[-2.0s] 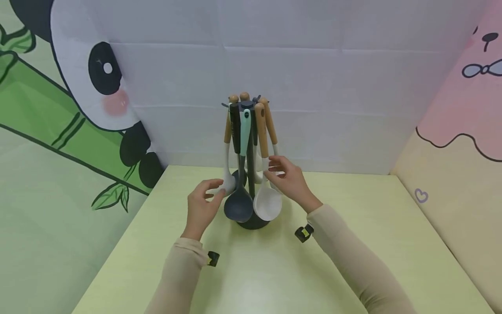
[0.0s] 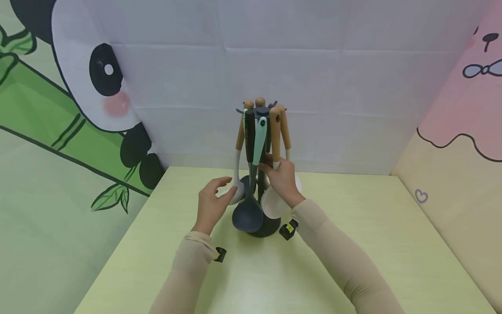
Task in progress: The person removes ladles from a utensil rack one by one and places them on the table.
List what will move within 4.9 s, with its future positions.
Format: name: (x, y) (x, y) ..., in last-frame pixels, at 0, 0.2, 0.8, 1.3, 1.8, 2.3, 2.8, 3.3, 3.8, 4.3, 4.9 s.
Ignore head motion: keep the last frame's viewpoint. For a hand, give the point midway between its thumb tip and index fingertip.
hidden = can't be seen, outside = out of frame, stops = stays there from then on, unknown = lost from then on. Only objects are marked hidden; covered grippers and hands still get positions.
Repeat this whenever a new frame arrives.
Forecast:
black utensil rack with hanging ladles: (262, 172) (266, 175) (287, 190) (307, 198) (320, 206) (322, 210) (321, 210) (322, 210) (318, 217) (310, 232) (305, 236)
steel ladle with black handle: (250, 165) (250, 165) (250, 165) (250, 165) (250, 165) (323, 206) (318, 206) (318, 208) (307, 221) (283, 251) (277, 254)
left hand: (227, 182) (235, 179) (257, 171) (290, 167) (309, 170) (318, 175) (317, 180) (316, 189) (312, 196) (303, 209) (300, 208)
right hand: (253, 160) (259, 163) (279, 178) (300, 184) (314, 192) (318, 196) (317, 197) (318, 200) (315, 209) (308, 221) (338, 215)

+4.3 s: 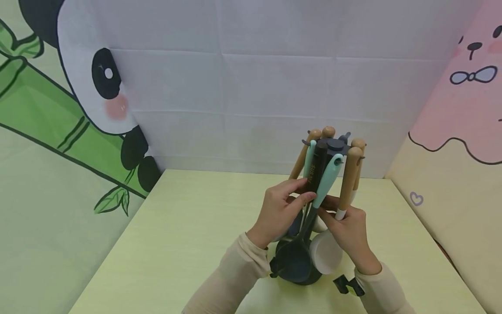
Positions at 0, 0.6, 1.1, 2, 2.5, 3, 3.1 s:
black utensil rack with hanging ladles: (314, 211) (312, 212) (312, 212) (328, 207) (327, 208) (321, 215) (321, 215)
steel ladle with black handle: (307, 207) (303, 208) (301, 210) (326, 205) (315, 212) (287, 221) (282, 221)
left hand: (308, 189) (305, 188) (303, 189) (315, 187) (306, 193) (283, 198) (279, 197)
right hand: (311, 203) (339, 191) (347, 138) (353, 133) (351, 134) (343, 142) (343, 142)

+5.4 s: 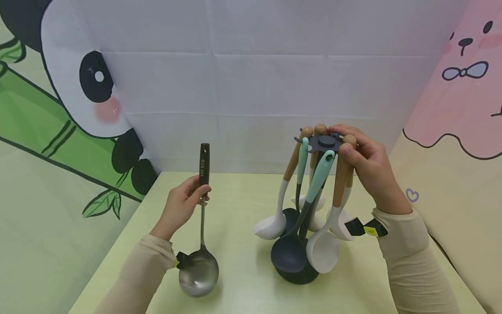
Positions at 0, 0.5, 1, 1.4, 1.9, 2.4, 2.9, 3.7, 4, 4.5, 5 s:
black utensil rack with hanging ladles: (310, 209) (310, 209) (302, 219) stops
steel ladle with black handle: (202, 218) (190, 224) (173, 232) (165, 235) (159, 236) (153, 240) (152, 242) (150, 245) (149, 246) (149, 248) (150, 251)
left hand: (204, 185) (192, 187) (178, 192) (172, 195) (167, 197) (162, 202) (160, 208) (158, 213) (158, 215) (157, 218) (157, 221)

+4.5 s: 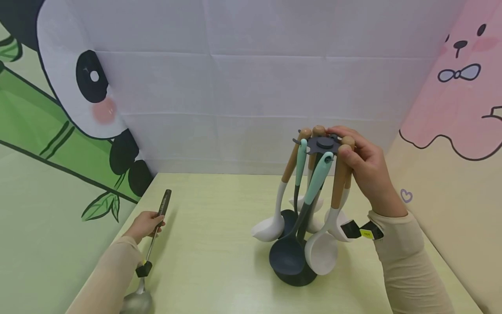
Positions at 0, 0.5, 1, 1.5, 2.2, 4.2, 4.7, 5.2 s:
steel ladle with black handle: (151, 249) (151, 251) (150, 253) (151, 254) (153, 255) (157, 257) stops
left hand: (157, 218) (157, 221) (156, 224) (156, 225) (157, 229) stops

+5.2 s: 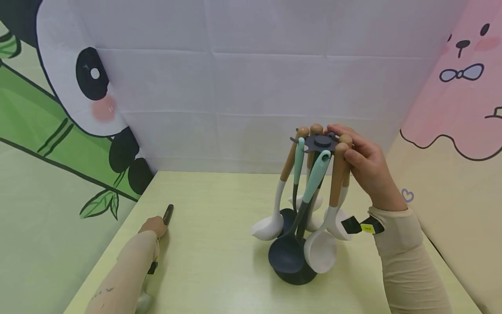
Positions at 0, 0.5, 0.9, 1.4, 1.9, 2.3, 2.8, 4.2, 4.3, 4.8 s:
left hand: (156, 227) (156, 228) (156, 229) (186, 186) (253, 187) (282, 196) (291, 197) (289, 203) stops

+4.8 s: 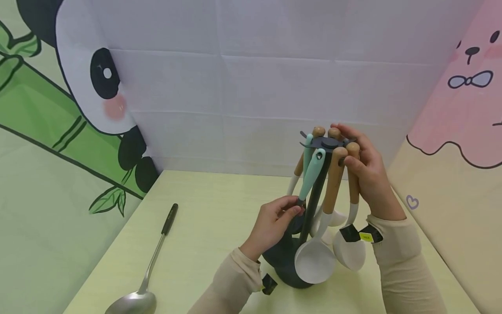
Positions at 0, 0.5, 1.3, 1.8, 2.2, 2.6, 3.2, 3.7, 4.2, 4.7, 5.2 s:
black ladle with mint handle: (298, 208) (297, 209) (298, 208) (297, 209) (295, 210) (294, 211) (286, 210) (272, 210) (262, 211) (253, 211) (243, 209)
left hand: (295, 206) (295, 207) (296, 207) (295, 207) (294, 208) (293, 209) (285, 207) (271, 206) (260, 207) (251, 205) (242, 203)

